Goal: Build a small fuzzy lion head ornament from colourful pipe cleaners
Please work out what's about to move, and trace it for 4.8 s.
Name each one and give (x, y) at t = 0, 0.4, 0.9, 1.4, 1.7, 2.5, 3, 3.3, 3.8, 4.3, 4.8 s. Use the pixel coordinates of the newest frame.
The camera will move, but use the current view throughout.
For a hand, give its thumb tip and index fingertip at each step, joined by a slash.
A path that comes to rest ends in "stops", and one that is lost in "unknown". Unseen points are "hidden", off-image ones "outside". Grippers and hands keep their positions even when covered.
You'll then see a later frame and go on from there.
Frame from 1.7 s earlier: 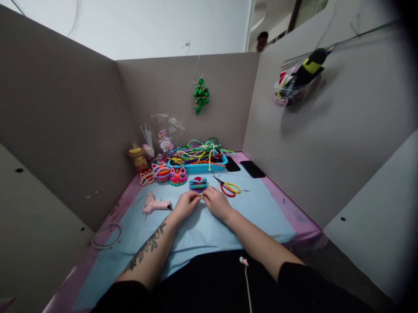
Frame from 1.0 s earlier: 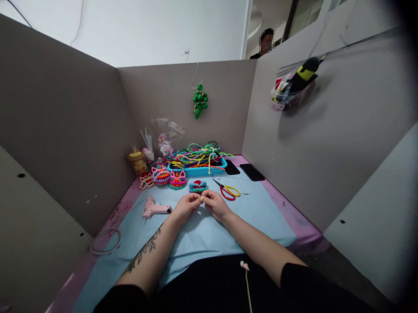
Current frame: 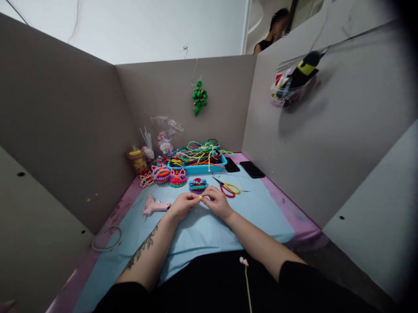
left hand: (202, 199)/(201, 201) (201, 198)/(200, 200) (201, 197)/(200, 201) (201, 205)/(201, 205) (200, 207)/(201, 208) (198, 207)/(200, 209) (199, 206)/(200, 207) (200, 206)/(200, 207) (199, 206)/(198, 208) stops
right hand: (201, 198)/(200, 197) (201, 198)/(201, 198) (203, 195)/(200, 195) (201, 204)/(201, 205) (203, 204)/(201, 206) (202, 206)/(200, 208) (202, 205)/(200, 206) (202, 204)/(201, 206) (201, 205)/(200, 206) (200, 205)/(199, 206) (205, 198)/(201, 198)

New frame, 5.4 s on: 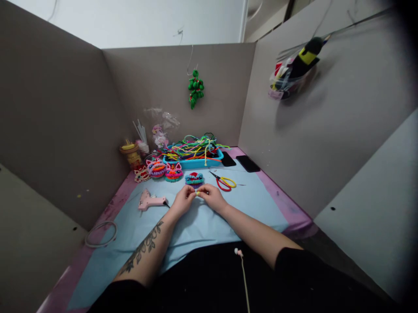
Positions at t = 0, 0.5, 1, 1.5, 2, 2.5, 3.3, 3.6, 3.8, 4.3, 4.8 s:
right hand: (197, 193)/(198, 193) (197, 191)/(197, 190) (198, 193)/(196, 194) (197, 188)/(199, 190) (199, 191)/(197, 187) (200, 191)/(199, 192) (200, 191)/(195, 187) (200, 191)/(195, 185) (201, 191)/(197, 188) (199, 194)/(196, 194) (201, 193)/(198, 194)

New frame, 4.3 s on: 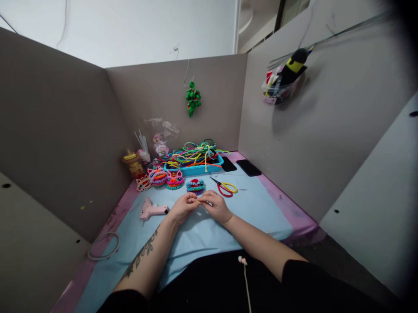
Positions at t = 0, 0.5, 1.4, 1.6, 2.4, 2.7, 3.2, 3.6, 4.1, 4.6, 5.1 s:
small yellow pipe cleaner coil: (199, 201) (201, 200) (200, 198) (199, 197) (199, 199) (197, 198) (193, 192) (191, 194) (189, 190) (187, 191) (179, 187)
long pale yellow pipe cleaner: (206, 155) (206, 155) (206, 155) (206, 155) (206, 155) (206, 155) (206, 155) (206, 155) (206, 155) (203, 149) (194, 145)
left hand: (200, 204)/(196, 199) (200, 204)/(199, 198) (199, 200)/(202, 196) (197, 198)/(201, 195) (200, 198)/(201, 200) (198, 196)/(200, 199) (195, 194)/(193, 190) (192, 197)/(191, 191) (190, 193)/(188, 189) (190, 193)/(189, 189) (180, 187)/(182, 187)
right hand: (201, 202)/(197, 201) (202, 200)/(199, 201) (201, 196)/(200, 201) (202, 196)/(200, 198) (203, 200)/(199, 196) (203, 200)/(201, 198) (205, 200)/(203, 194) (206, 199)/(204, 193) (213, 169)/(211, 168) (205, 160)/(206, 162) (212, 162)/(213, 164)

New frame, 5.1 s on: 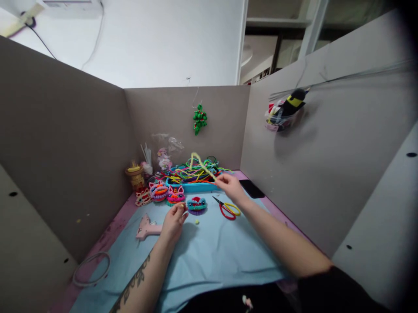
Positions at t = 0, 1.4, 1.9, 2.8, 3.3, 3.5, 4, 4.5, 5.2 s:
small yellow pipe cleaner coil: (182, 205) (197, 216) (199, 215) hidden hidden (200, 216) (198, 219) (201, 222) (200, 222)
long pale yellow pipe cleaner: (202, 164) (220, 222) (226, 214) (233, 226) (231, 217) (225, 213) (228, 218) (235, 221) (230, 216)
left hand: (182, 206)/(184, 205) (196, 216)/(199, 213) (199, 216)/(200, 213) (201, 221)/(203, 217) (199, 221)/(203, 223) (199, 219)/(201, 218) (201, 221)/(199, 217) (203, 225)/(201, 221) (203, 224)/(199, 218)
right hand: (217, 181)/(217, 183) (208, 221)/(204, 206) (208, 218)/(205, 218) (205, 219)/(202, 220) (206, 219)/(203, 222) (207, 218)/(205, 221) (206, 222)/(202, 222) (207, 220)/(203, 220) (205, 222)/(200, 223)

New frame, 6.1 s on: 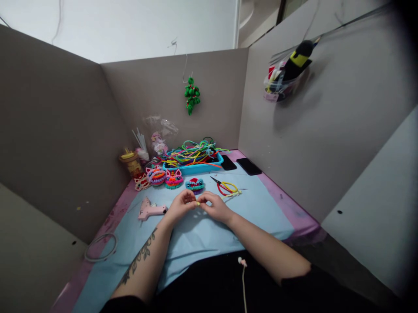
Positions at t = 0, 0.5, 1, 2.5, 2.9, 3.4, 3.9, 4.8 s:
small yellow pipe cleaner coil: (197, 203) hidden hidden (197, 197) (195, 195) (194, 192) (196, 196) (200, 203)
long pale yellow pipe cleaner: (225, 199) (224, 200) (226, 200) (226, 200) (226, 203) (228, 215) (202, 219) (206, 235)
left hand: (199, 203)/(194, 199) (197, 201)/(200, 199) (198, 201)/(202, 198) (196, 197)/(197, 196) (197, 196)/(196, 195) (195, 193)/(196, 193) (197, 196)/(197, 199) (203, 204)/(199, 210)
right hand: (200, 204)/(197, 205) (201, 200)/(200, 202) (201, 200)/(201, 202) (201, 200)/(198, 200) (201, 201)/(196, 199) (199, 202)/(193, 193) (204, 199)/(198, 192) (202, 204)/(200, 206)

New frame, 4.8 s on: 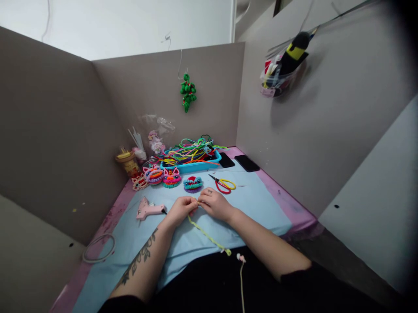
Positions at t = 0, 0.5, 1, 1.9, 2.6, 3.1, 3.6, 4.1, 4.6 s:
left hand: (200, 203)/(197, 209) (199, 203)/(198, 206) (202, 199)/(199, 202) (201, 202)/(203, 200) (201, 200)/(202, 202) stops
right hand: (200, 202)/(198, 205) (203, 201)/(200, 202) (202, 197)/(202, 201) (202, 200)/(200, 202) (203, 201)/(200, 202) (202, 198)/(198, 197) (202, 196)/(198, 196) (199, 197)/(200, 198) (201, 198)/(199, 194)

